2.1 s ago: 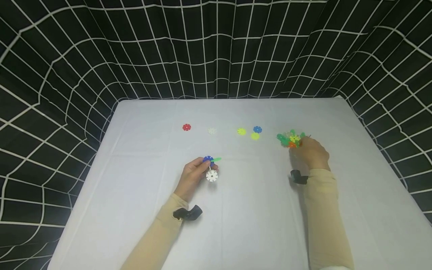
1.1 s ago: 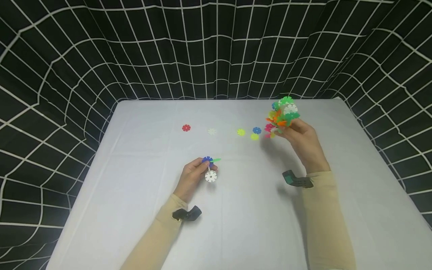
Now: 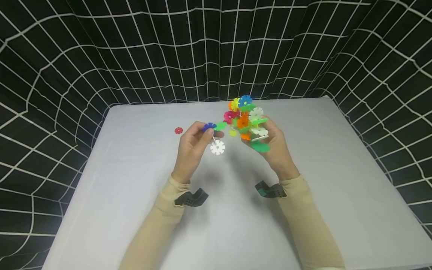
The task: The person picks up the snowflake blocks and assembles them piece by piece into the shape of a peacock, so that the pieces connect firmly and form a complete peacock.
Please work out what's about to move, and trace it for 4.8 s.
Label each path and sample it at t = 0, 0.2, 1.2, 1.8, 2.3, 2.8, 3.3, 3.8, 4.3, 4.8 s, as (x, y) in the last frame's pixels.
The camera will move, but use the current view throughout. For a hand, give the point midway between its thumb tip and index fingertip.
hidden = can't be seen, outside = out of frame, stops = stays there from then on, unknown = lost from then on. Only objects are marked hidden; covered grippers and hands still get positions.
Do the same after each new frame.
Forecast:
large multicolored snowflake block assembly: (246, 122) (241, 126) (236, 128) (233, 130) (242, 123) (259, 114) (277, 120) (282, 128) (280, 130) (279, 133)
small blue, white and green snowflake block cluster: (216, 137) (217, 139) (216, 140) (216, 141) (225, 136) (259, 114) (280, 116) (286, 122) (282, 125) (284, 128)
left hand: (218, 133) (219, 133) (220, 135) (220, 137) (214, 131) (207, 128) (196, 125) (183, 122) (159, 118) (157, 119)
right hand: (251, 127) (245, 132) (243, 138) (239, 139) (242, 127) (267, 117) (285, 125) (293, 129) (287, 131) (287, 140)

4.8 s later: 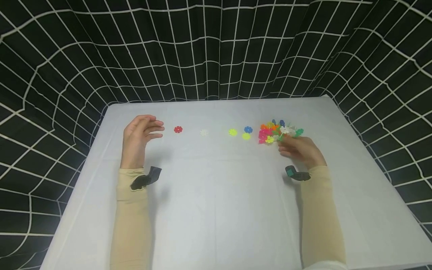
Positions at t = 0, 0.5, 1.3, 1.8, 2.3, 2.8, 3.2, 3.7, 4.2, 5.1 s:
white snowflake block: (205, 132) (205, 132) (205, 132) (202, 133) (204, 144) (201, 138) (201, 137) (204, 139) (201, 136) (200, 135)
yellow snowflake block: (233, 132) (233, 132) (230, 133) (229, 138) (215, 136) (207, 136) stops
left hand: (157, 118) (170, 121) (201, 130) (206, 133) (210, 142) (206, 139) (205, 139) (207, 140) (204, 137) (207, 138)
right hand: (287, 140) (293, 127) (234, 133) (232, 141) (220, 139) (212, 138) (213, 138) (214, 139) (243, 130) (250, 142)

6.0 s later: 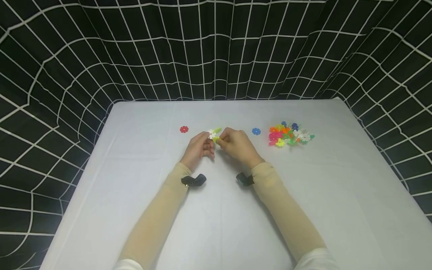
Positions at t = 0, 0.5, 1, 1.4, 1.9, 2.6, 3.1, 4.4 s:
yellow snowflake block: (217, 130) (216, 132) (214, 131) (214, 133) (214, 131) (214, 132) (213, 131) (209, 128)
blue snowflake block: (256, 131) (256, 131) (256, 131) (256, 131) (256, 131) (248, 138) (242, 142) (220, 137)
right hand: (223, 142) (223, 141) (223, 141) (219, 143) (216, 142) (255, 135) (245, 142) (224, 141)

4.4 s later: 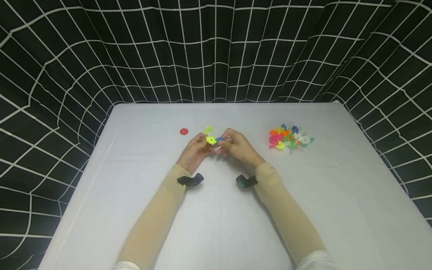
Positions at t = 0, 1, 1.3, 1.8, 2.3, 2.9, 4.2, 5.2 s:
white snowflake block: hidden hidden hidden (219, 128) (223, 124) (229, 120) (226, 126) (207, 123)
yellow snowflake block: (209, 130) (214, 136) (217, 133) (221, 131) (226, 127) (230, 124) (231, 134) (216, 124)
yellow snowflake block: (211, 140) (211, 145) (214, 141) (216, 137) (220, 133) (221, 126) (220, 132) (206, 132)
blue snowflake block: (220, 139) (218, 150) (220, 147) (222, 143) (226, 140) (225, 134) (222, 139) (208, 136)
red snowflake block: (184, 131) (184, 131) (183, 132) (183, 134) (179, 135) (213, 132) (214, 138) (204, 142)
left hand: (212, 139) (215, 141) (196, 129) (188, 133) (187, 136) (217, 133) (223, 127) (212, 126)
right hand: (223, 143) (216, 143) (220, 141) (223, 137) (227, 134) (229, 127) (227, 133) (286, 121)

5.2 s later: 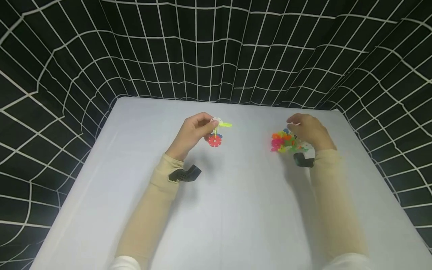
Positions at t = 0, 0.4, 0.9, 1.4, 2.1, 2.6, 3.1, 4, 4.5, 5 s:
large multicolored snowflake block assembly: (289, 142) (289, 142) (286, 142) (287, 140) (279, 115) (258, 124) (253, 127) (247, 129) (246, 131) (237, 121)
white snowflake block: (217, 122) (215, 120) (212, 119) (213, 119) (215, 119) (227, 120) (227, 121) (224, 121) (224, 122) hidden
yellow snowflake block: (226, 124) (224, 122) (222, 121) (222, 121) (223, 120) (236, 122) (236, 123) (233, 123) (234, 125) hidden
yellow snowflake block: (215, 131) (213, 130) (211, 128) (211, 129) (214, 128) (227, 132) (226, 133) (223, 132) (223, 133) hidden
blue snowflake block: (219, 136) (217, 134) (215, 133) (216, 133) (219, 133) (232, 134) (230, 129) (226, 129) (226, 130) hidden
red snowflake block: (215, 141) (212, 139) (211, 137) (211, 138) (213, 136) (227, 142) (226, 140) (222, 139) (222, 140) (225, 118)
left hand: (222, 126) (219, 122) (216, 121) (216, 121) (219, 120) (232, 122) (233, 122) (231, 121) (231, 122) (206, 112)
right hand: (290, 125) (292, 136) (290, 144) (292, 141) (281, 117) (262, 121) (258, 127) (255, 122) (252, 125) (248, 119)

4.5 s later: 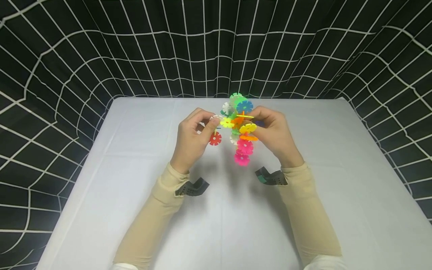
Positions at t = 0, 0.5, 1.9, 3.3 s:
large multicolored snowflake block assembly: (242, 127) (233, 117) (224, 133) (226, 137)
red snowflake block: (215, 139) (220, 115) (219, 129) hidden
left hand: (224, 120) (199, 110) (202, 115) (195, 108)
right hand: (247, 122) (244, 114) (231, 137) (259, 109)

